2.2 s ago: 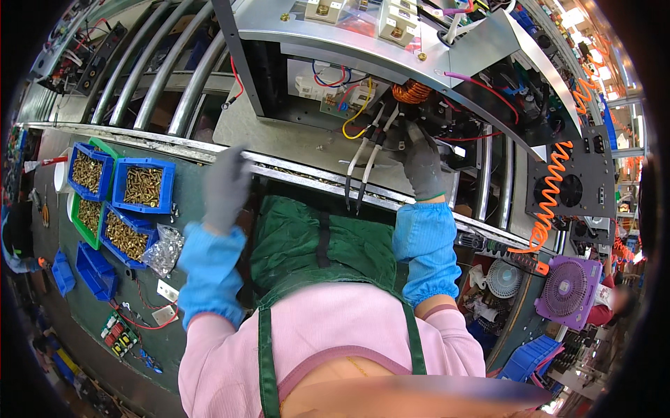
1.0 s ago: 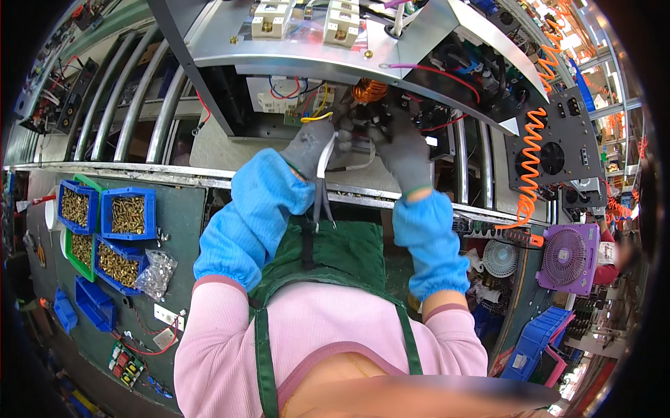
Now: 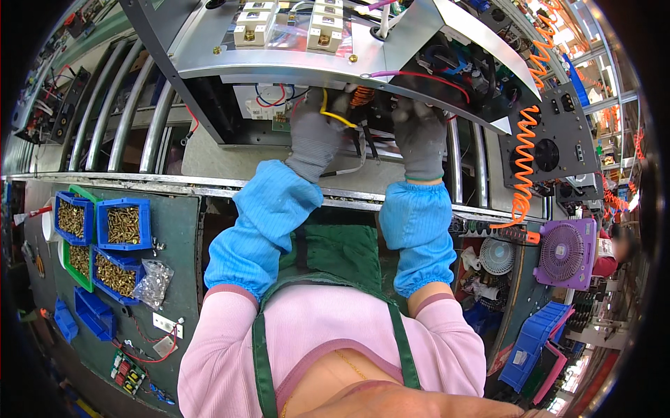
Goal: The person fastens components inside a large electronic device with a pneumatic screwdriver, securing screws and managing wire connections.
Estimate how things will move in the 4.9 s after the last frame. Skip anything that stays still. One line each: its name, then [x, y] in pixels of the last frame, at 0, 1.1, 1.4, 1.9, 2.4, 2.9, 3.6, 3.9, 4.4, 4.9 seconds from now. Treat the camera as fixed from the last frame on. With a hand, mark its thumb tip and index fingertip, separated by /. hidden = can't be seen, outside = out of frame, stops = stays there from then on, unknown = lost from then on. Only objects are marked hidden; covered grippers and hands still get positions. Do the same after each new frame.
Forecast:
white cable pair with black sleeved ends: [403, 104] [355, 126] [345, 131] [357, 122] [361, 99] [377, 93] stops
left hand: [349, 103]/[333, 89] [343, 88]/[325, 87] [338, 126]/[335, 112] [312, 138]/[304, 131] [332, 117]/[335, 117] [339, 115]/[336, 115] [336, 112]/[339, 116] [335, 158]/[337, 141] [320, 123]/[313, 116] [270, 160]/[272, 160]
right hand: [423, 94]/[422, 90] [384, 123]/[377, 113] [339, 132]/[342, 121] [335, 124]/[344, 108] [343, 127]/[350, 111] [378, 93]/[385, 90] [351, 152]/[349, 136] [331, 141]/[329, 119] [334, 132]/[333, 114] [339, 139]/[339, 129]

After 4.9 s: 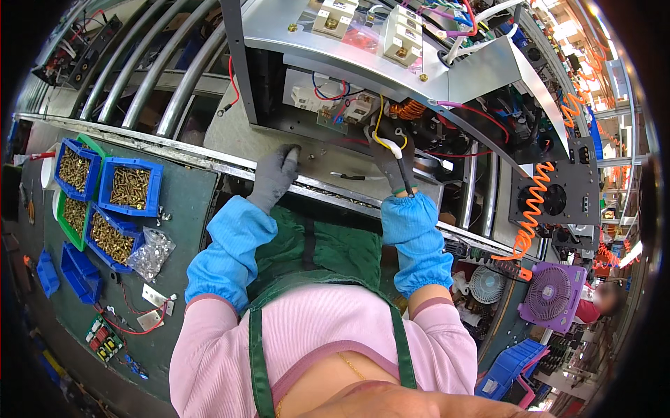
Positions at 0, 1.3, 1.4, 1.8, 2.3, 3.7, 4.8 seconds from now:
left hand: [297, 151]/[297, 151] [327, 121]/[328, 118] [324, 120]/[326, 114] [326, 114]/[329, 114] [327, 121]/[325, 122] [347, 124]/[340, 110] [352, 100]/[361, 105]
right hand: [367, 144]/[369, 134] [367, 132]/[369, 121] [365, 119]/[371, 110] [358, 120]/[359, 111] [342, 125]/[344, 114] [356, 128]/[358, 111] [403, 135]/[410, 124]

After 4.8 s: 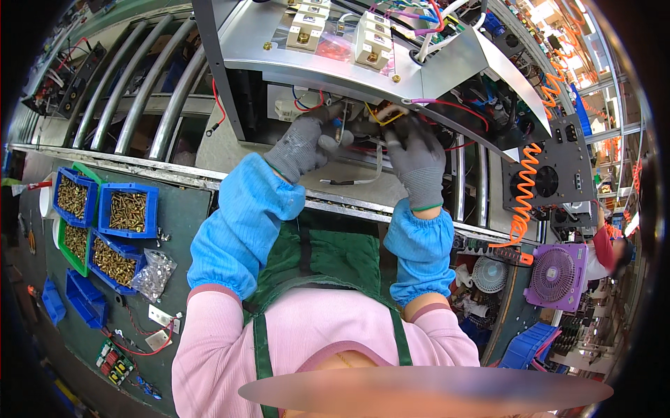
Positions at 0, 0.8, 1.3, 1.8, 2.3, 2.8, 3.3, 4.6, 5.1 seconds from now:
left hand: [334, 109]/[343, 112] [335, 125]/[335, 120] [338, 131]/[325, 119] [329, 133]/[329, 121] [325, 137]/[329, 125] [325, 136]/[326, 123] [325, 133]/[322, 122] [328, 131]/[322, 116] [332, 131]/[334, 119]
right hand: [386, 137]/[393, 126] [354, 132]/[352, 109] [350, 135]/[351, 113] [353, 132]/[354, 120] [352, 142]/[347, 120] [347, 135]/[348, 120] [350, 139]/[346, 119] [352, 142]/[358, 127] [352, 151]/[360, 141]

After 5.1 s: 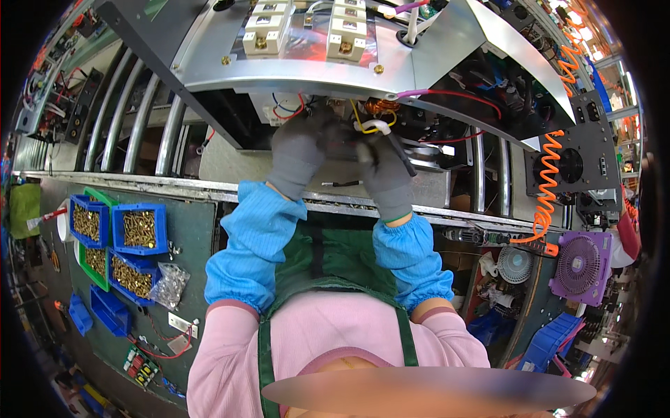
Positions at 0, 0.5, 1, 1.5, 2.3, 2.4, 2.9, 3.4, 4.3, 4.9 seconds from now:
silver pneumatic screwdriver: [467, 235] [467, 235] [467, 235] [467, 235] [467, 235] [467, 235] [467, 235] [467, 238] [411, 242] [393, 231]
left hand: [330, 128]/[331, 116] [327, 122]/[328, 109] [326, 120]/[326, 106] [323, 118]/[322, 106] [329, 117]/[330, 103] [329, 117]/[330, 104] [344, 120]/[342, 106] [355, 122]/[355, 107] [360, 122]/[359, 110] [364, 127]/[361, 110]
right hand: [354, 147]/[362, 136] [342, 139]/[347, 124] [342, 131]/[348, 131] [342, 130]/[346, 126] [340, 127]/[344, 123] [340, 127]/[345, 123] [351, 130]/[352, 120] [465, 246]/[476, 231] [418, 249]/[403, 236] [396, 246]/[401, 194]

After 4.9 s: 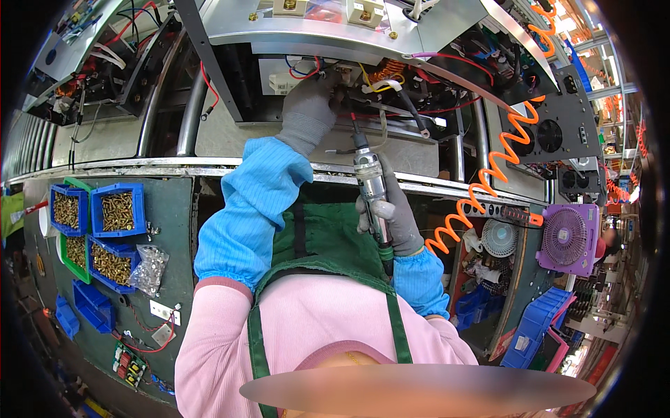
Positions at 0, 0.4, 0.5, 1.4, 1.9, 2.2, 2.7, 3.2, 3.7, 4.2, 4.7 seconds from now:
silver pneumatic screwdriver: [372, 186] [374, 189] [370, 194] [351, 196] [374, 222] [374, 226] [366, 226] [360, 224] [359, 224] [361, 216] [372, 214]
left hand: [339, 94]/[335, 79] [340, 96]/[337, 81] [338, 96]/[335, 81] [335, 97]/[337, 77] [333, 125]/[331, 84] [332, 117]/[316, 90] [300, 88]/[303, 69] [298, 86]/[308, 68] [302, 89]/[306, 72] [300, 87]/[301, 76] [302, 86]/[307, 68]
right hand: [377, 206]/[379, 158] [383, 209]/[378, 162] [377, 212]/[375, 164] [359, 198]/[360, 164] [373, 240]/[382, 193] [375, 246]/[380, 200] [367, 249]/[369, 200] [360, 246]/[361, 198] [361, 245]/[360, 198] [362, 239]/[361, 192] [378, 233]/[357, 205]

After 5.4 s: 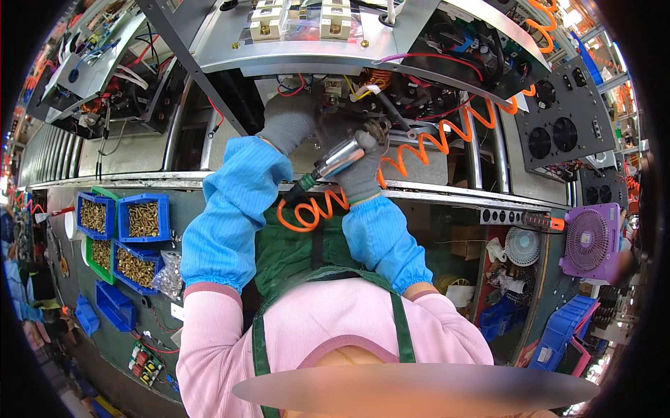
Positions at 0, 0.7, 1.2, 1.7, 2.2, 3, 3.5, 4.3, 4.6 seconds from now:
silver pneumatic screwdriver: [345, 156] [341, 148] [344, 149] [383, 186] [391, 225] [363, 230] [364, 229] [383, 216] [391, 218]
small metal screw: [316, 146] [316, 146] [316, 146] [316, 146] [314, 146] [312, 145] [317, 143] [349, 122] [359, 123]
left hand: [317, 105]/[319, 88] [310, 106]/[315, 94] [311, 115]/[315, 103] [260, 144]/[267, 123] [320, 153]/[322, 137] [304, 140]/[311, 140] [309, 137]/[319, 141] [329, 109]/[322, 104] [355, 100]/[321, 98]
right hand: [359, 139]/[350, 128] [358, 127]/[350, 118] [358, 129]/[348, 121] [382, 169]/[372, 172] [416, 235]/[383, 207] [365, 262]/[365, 203] [366, 259]/[365, 203] [389, 247]/[384, 189] [398, 249]/[395, 191]

